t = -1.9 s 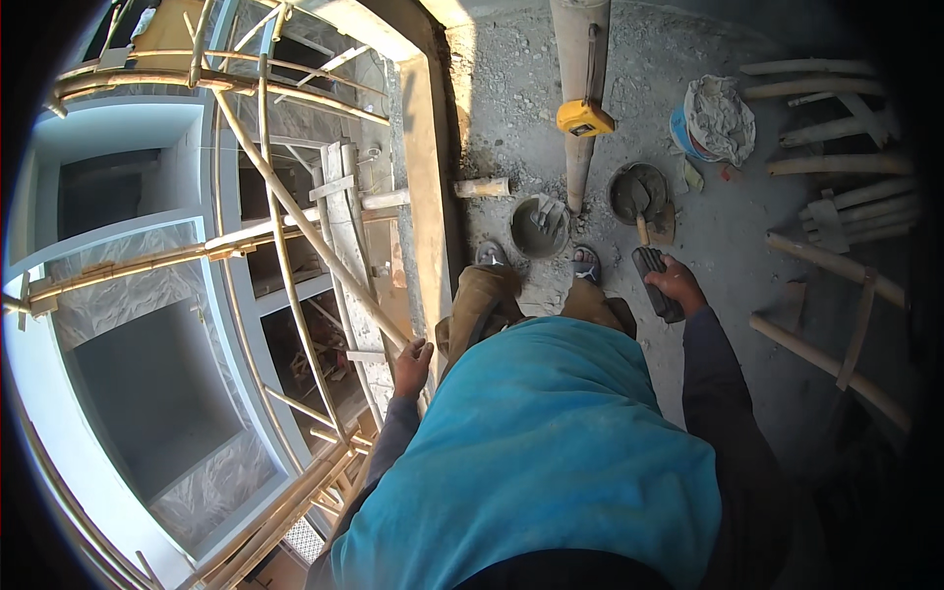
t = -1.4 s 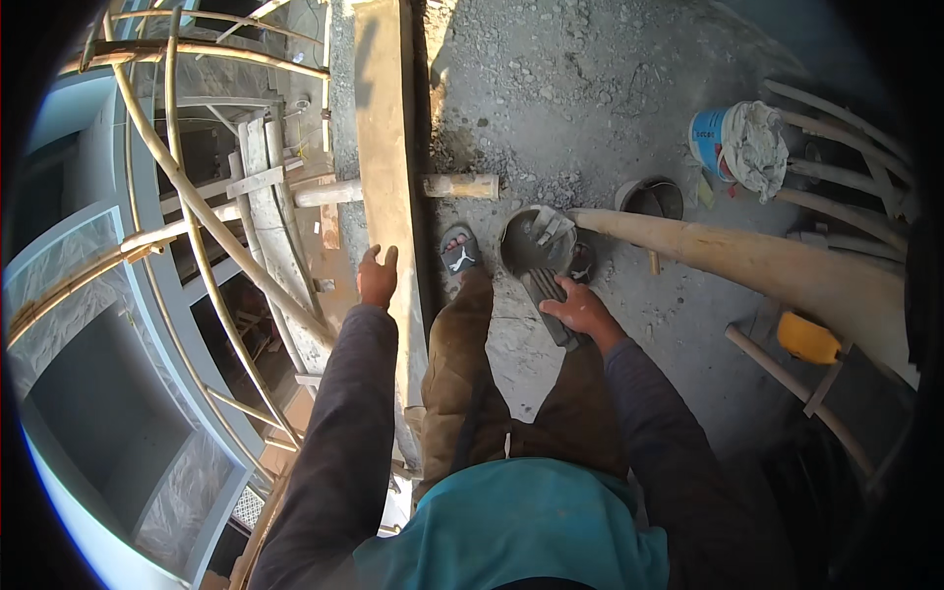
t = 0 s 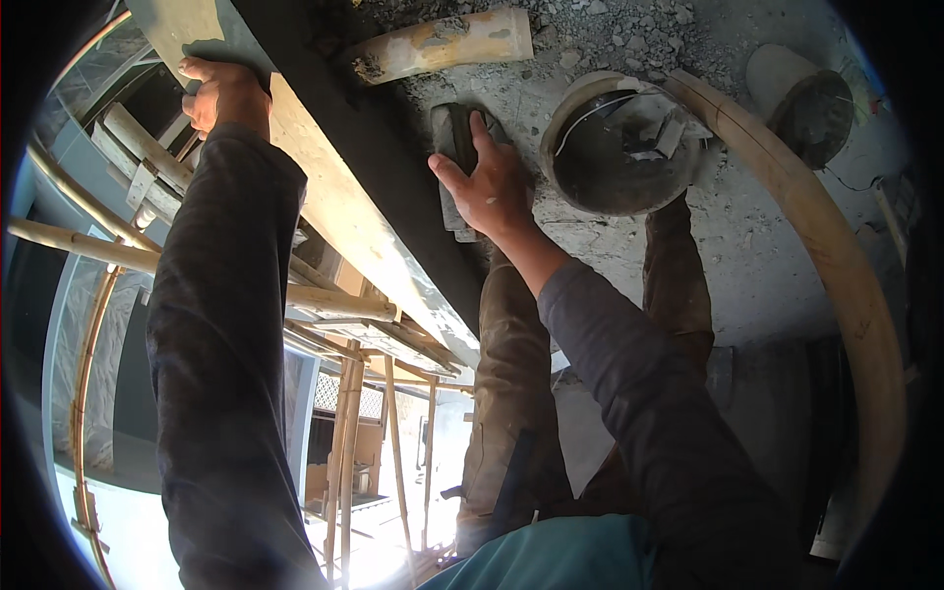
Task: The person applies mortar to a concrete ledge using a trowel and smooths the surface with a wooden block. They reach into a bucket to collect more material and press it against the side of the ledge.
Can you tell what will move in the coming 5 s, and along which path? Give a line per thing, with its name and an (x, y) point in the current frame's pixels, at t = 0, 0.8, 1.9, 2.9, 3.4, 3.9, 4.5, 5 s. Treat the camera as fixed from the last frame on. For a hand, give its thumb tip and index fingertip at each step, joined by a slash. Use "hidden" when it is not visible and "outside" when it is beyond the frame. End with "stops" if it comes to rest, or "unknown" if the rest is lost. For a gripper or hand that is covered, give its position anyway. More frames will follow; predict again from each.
mortar-coated wooden float block: (457, 170) (396, 185) (402, 212) (397, 185) (357, 170) (407, 229) (380, 182) (265, 19)
right hand: (425, 173)/(472, 111) (383, 156)/(423, 134) (382, 180)/(409, 159) (400, 156)/(397, 143) (347, 158)/(376, 130) (390, 198)/(424, 180) (363, 158)/(396, 139) outside

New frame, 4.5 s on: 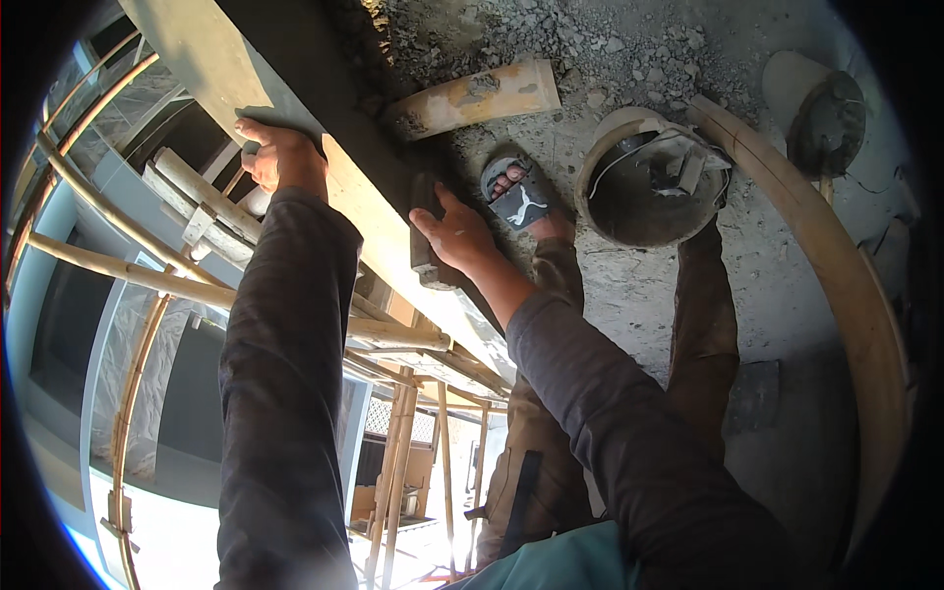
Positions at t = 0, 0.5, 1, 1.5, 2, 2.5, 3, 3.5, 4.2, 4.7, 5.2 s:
mortar-coated wooden float block: (428, 229) (306, 83) (431, 212) (354, 112) (400, 102) (485, 264) (628, 211) (657, 268) (378, 124) (370, 122) (363, 120)
left hand: (234, 121)/(259, 149) (237, 121)/(257, 157) (241, 119)/(256, 153) (249, 104)/(247, 144) (250, 109)/(253, 145) (258, 105)/(251, 145) (244, 111)/(251, 145) (235, 120)/(253, 152) stops
right hand: (411, 208)/(439, 187) (276, 61)/(311, 24) (418, 193)/(439, 160) (309, 90)/(341, 50) (364, 85)/(395, 51) (475, 249)/(491, 222) (619, 215)/(635, 174) (635, 252)/(655, 205) (352, 89)/(371, 79) outside (336, 70)/(354, 82)

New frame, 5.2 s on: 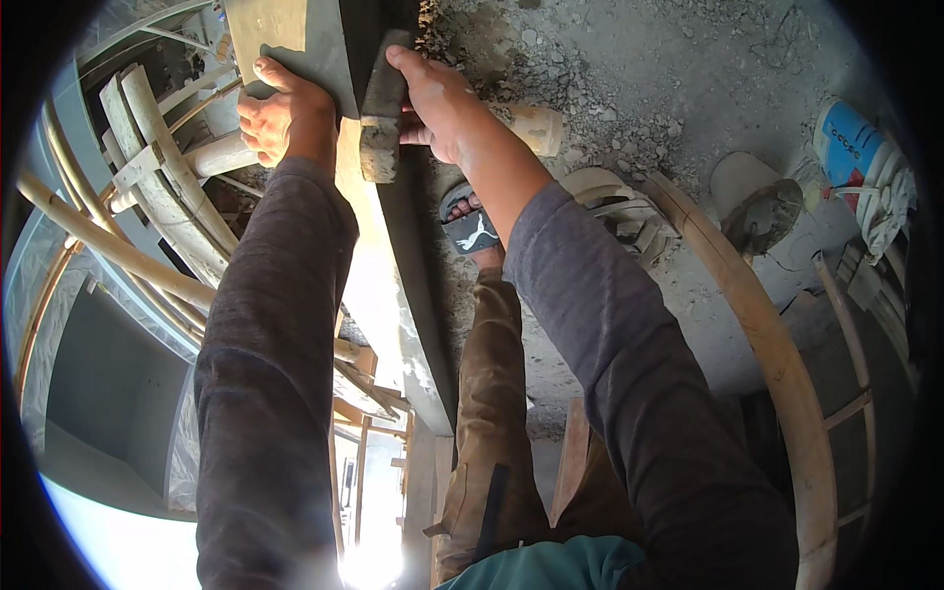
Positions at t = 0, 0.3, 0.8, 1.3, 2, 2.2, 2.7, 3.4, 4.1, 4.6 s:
mortar-coated wooden float block: (385, 106) (471, 177) (585, 292) (592, 241) stops
wooden-handled metal trowel: hidden hidden hidden (756, 227) (751, 242) (755, 236) (773, 242) (747, 233) (762, 237) (695, 347)
left hand: (261, 53)/(242, 98) (266, 53)/(250, 95) (257, 50)/(241, 99) (234, 57)/(236, 104) (226, 62)/(219, 105) (229, 59)/(221, 104) (230, 58)/(226, 103) (229, 56)/(229, 101) (222, 63)/(221, 112) (245, 53)/(239, 95)

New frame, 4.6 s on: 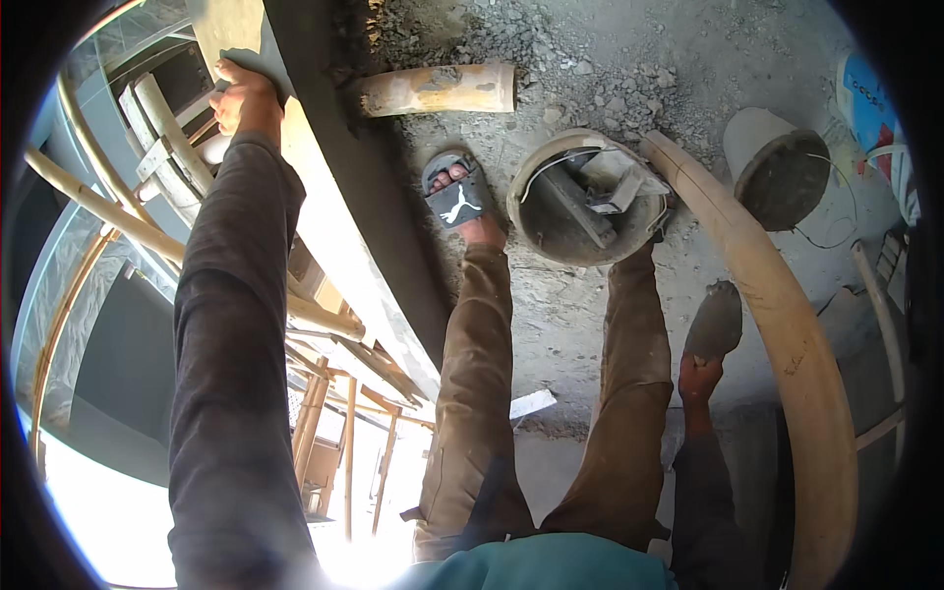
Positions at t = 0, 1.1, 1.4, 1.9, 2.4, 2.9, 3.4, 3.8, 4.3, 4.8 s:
wooden-handled metal trowel: (711, 339) (354, 166) (361, 147) (323, 143) (291, 71) (280, 96) (325, 149) (352, 203) (304, 122) (348, 196)
right hand: (687, 341)/(706, 327) (381, 214)/(387, 166) (387, 208)/(402, 155) (357, 193)/(375, 133) (316, 139)/(356, 78) (298, 168)/(332, 107) (354, 220)/(373, 153) (365, 268)/(381, 211) (328, 197)/(344, 130) (362, 267)/(387, 207)

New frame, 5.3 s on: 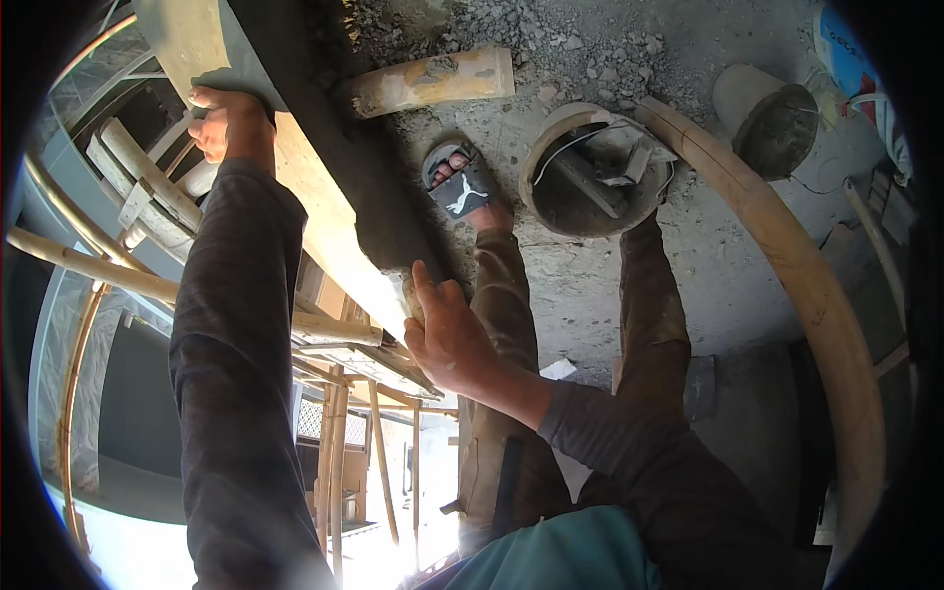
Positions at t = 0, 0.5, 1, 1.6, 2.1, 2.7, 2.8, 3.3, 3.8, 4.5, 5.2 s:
wooden-handled metal trowel: (388, 254) (374, 254) (334, 205) (338, 174) (361, 191) (352, 192) (350, 214) (361, 173) (369, 236) (268, 141) (284, 94)
right hand: (409, 318)/(418, 258) (411, 328)/(411, 265) (386, 280)/(389, 219) (382, 229)/(388, 183) (396, 253)/(401, 207) (378, 259)/(394, 203) (380, 283)/(395, 228) (386, 254)/(397, 230) (398, 318)/(403, 291) (331, 235)/(336, 201) (319, 128)/(334, 116)

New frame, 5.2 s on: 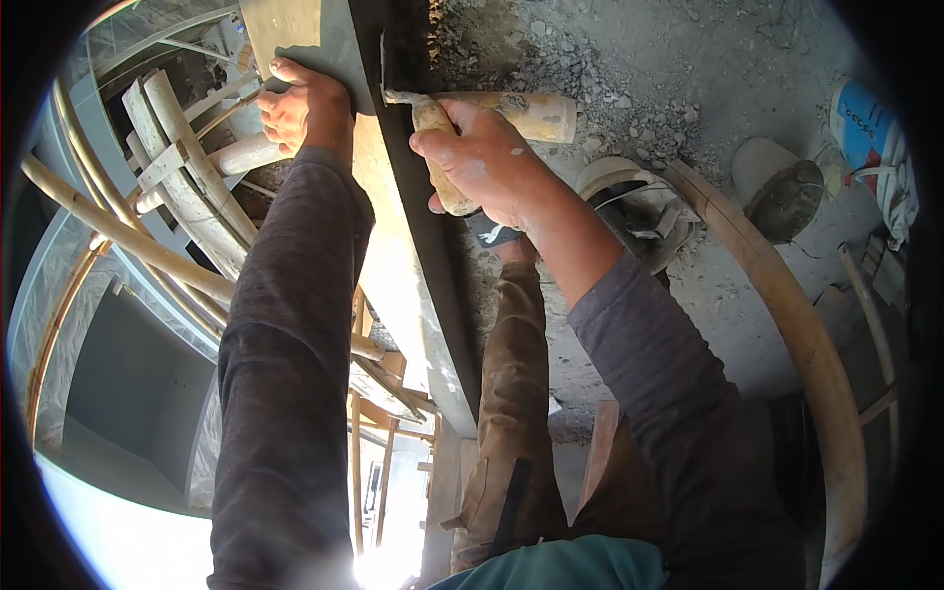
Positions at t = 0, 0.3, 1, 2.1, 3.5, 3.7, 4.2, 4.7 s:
mortar-coated wooden float block: (627, 233) (627, 233) (627, 233) (627, 233) (627, 233) (625, 229) (594, 270) (558, 318)
wooden-handled metal trowel: (395, 93) (361, 21) (396, 26) (380, 18) (783, 236) stops
left hand: (275, 59)/(269, 96) (276, 58)/(270, 94) (278, 58)/(271, 96) (282, 58)/(274, 92) (255, 59)/(250, 102) (267, 53)/(261, 97) stops
right hand: (410, 135)/(415, 128) (389, 87)/(405, 63) (415, 102)/(447, 69) (396, 92)/(430, 52) (639, 287)/(650, 259) (615, 251)/(634, 233) (585, 297)/(604, 272) (539, 331)/(551, 281)

